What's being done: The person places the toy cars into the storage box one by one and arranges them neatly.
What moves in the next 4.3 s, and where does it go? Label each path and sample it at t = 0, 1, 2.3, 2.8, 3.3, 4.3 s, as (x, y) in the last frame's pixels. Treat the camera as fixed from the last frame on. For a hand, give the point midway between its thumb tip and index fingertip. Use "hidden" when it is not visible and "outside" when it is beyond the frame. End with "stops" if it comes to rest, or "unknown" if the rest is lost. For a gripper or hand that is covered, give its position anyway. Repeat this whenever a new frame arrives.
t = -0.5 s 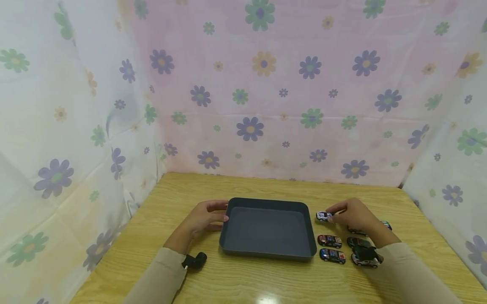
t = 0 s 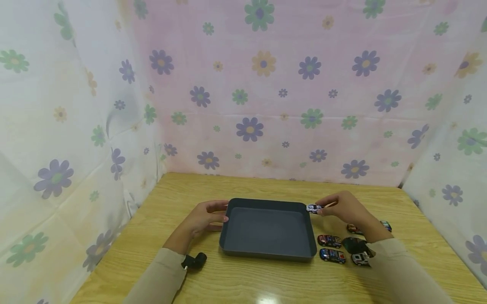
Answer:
white and blue toy car: (316, 209) (286, 207) (261, 213) (254, 214) (245, 214) (240, 213)
right hand: (311, 208) (282, 206) (256, 213) (250, 214) (240, 214) (235, 212)

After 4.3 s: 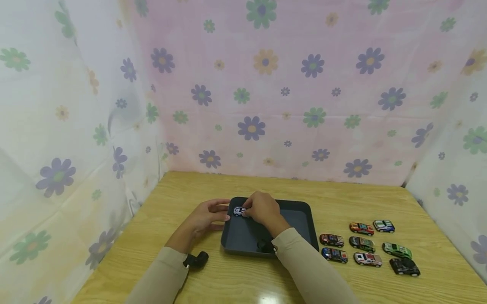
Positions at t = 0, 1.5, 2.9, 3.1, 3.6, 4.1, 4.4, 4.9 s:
right hand: (237, 211) (260, 200) (320, 213) (324, 217) (324, 233) stops

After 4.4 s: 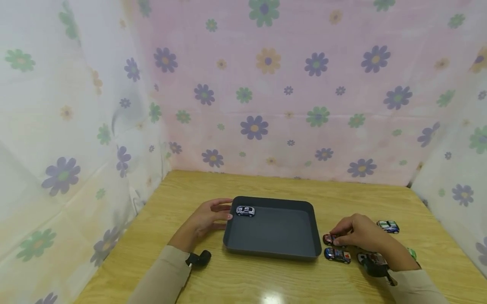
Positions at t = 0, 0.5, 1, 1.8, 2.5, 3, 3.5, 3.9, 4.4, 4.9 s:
red and black toy car: (334, 240) (333, 239) (332, 236) (327, 226) (307, 220) (292, 217) (279, 216) (270, 217) (261, 219) (254, 221)
right hand: (326, 239) (326, 236) (324, 234) (320, 224) (301, 219) (285, 216) (272, 216) (264, 217) (254, 219) (247, 220)

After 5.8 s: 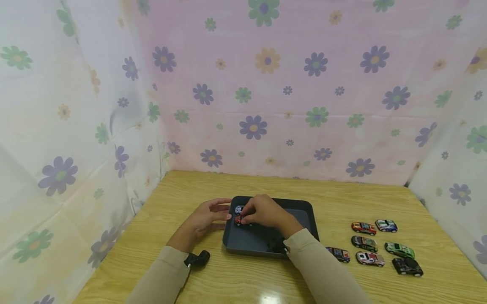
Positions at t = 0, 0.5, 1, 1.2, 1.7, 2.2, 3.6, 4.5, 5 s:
right hand: (235, 220) (235, 221) (236, 221) (236, 220) (244, 216) (264, 216) (324, 236) (331, 254) (331, 254)

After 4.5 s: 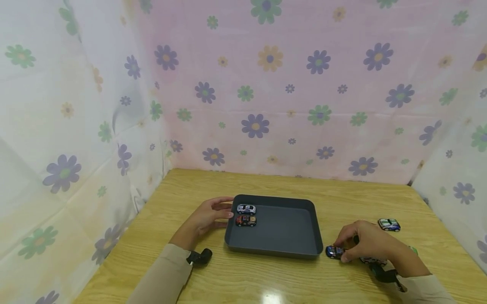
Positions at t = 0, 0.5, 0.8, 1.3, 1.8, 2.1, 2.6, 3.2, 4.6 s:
blue and black toy car: (337, 253) (338, 253) (338, 252) (338, 250) (336, 243) (333, 238) (318, 233) (295, 228) (259, 229)
right hand: (333, 253) (333, 253) (333, 251) (331, 248) (329, 242) (326, 237) (312, 232) (290, 229) (255, 230)

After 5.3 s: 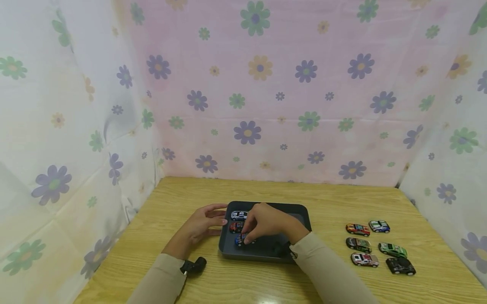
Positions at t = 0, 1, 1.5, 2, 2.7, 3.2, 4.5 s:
right hand: (238, 239) (234, 243) (236, 239) (255, 225) (294, 218) (318, 219) (357, 218)

